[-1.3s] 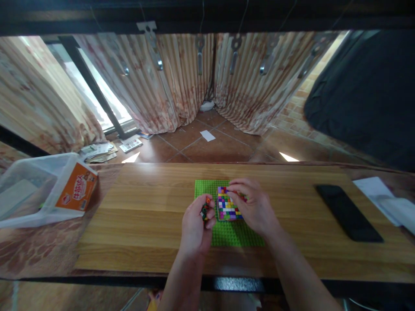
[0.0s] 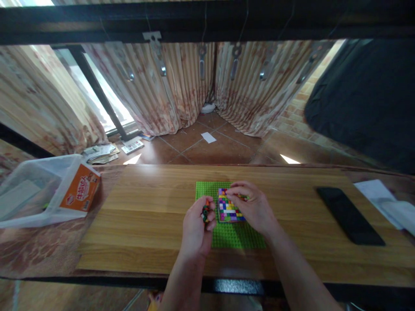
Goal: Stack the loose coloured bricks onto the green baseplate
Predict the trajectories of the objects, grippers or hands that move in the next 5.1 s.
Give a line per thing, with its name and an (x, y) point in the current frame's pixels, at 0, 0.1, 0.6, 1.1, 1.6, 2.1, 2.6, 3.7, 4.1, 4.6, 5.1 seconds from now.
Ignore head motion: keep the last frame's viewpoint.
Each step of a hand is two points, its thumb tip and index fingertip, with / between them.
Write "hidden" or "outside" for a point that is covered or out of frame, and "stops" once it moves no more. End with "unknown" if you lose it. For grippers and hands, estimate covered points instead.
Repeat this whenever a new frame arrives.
handful of small coloured bricks: (206, 213) (206, 211) (205, 214) (203, 207) (201, 205) (208, 213) (209, 216) (210, 213) (210, 215) (209, 214) (208, 211)
left hand: (208, 197)/(211, 200) (205, 196)/(211, 200) (200, 195)/(211, 200) (191, 194)/(203, 188) (190, 192)/(203, 188) (219, 200)/(219, 208) (218, 201)/(216, 207) (213, 200)/(214, 199) (213, 200)/(216, 200) (206, 199)/(209, 202) (206, 199)/(211, 194)
right hand: (229, 194)/(225, 196) (233, 191)/(229, 191) (226, 193)/(223, 187) (224, 200)/(220, 199) (205, 218)/(202, 222) (220, 201)/(215, 201) (220, 204)/(214, 203) (229, 193)/(225, 193) (232, 191)/(228, 188) (213, 208)/(205, 204) (231, 194)/(226, 192)

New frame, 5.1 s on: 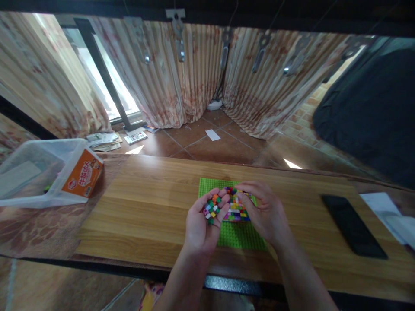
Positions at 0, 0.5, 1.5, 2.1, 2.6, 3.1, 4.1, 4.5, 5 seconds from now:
right hand: (238, 194)/(232, 191) (230, 193)/(226, 185) (232, 188)/(225, 190) (219, 200)/(211, 198) (233, 188)/(230, 189) (231, 186)/(227, 191) (229, 191)/(228, 192) (228, 192)/(229, 192) (222, 198)/(215, 197)

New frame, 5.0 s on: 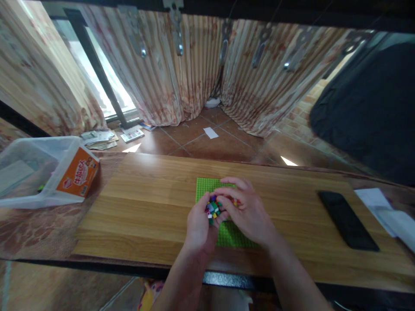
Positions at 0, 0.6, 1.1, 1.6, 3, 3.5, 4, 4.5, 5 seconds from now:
small purple brick: (213, 198) (217, 200) (222, 196) (234, 190) hidden hidden hidden hidden hidden
left hand: (209, 194)/(215, 195) (214, 195)/(219, 197) (225, 197)/(223, 204) (221, 196)/(222, 199) (220, 196)/(221, 198) (221, 195)/(222, 194) (224, 194)/(225, 191) (225, 195)/(225, 196) (223, 194)/(226, 197)
right hand: (222, 195)/(215, 194) (220, 196)/(216, 197) (225, 198)/(218, 196) (234, 191)/(234, 188) (230, 191)/(230, 189) (223, 192)/(221, 187) (224, 189)/(219, 191) (221, 192)/(217, 189) (223, 189)/(218, 189)

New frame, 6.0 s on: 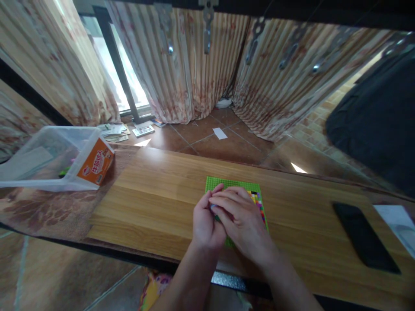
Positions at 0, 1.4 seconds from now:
left hand: (213, 192)/(221, 187) (194, 190)/(200, 178)
right hand: (213, 206)/(204, 204) (246, 236)/(237, 235)

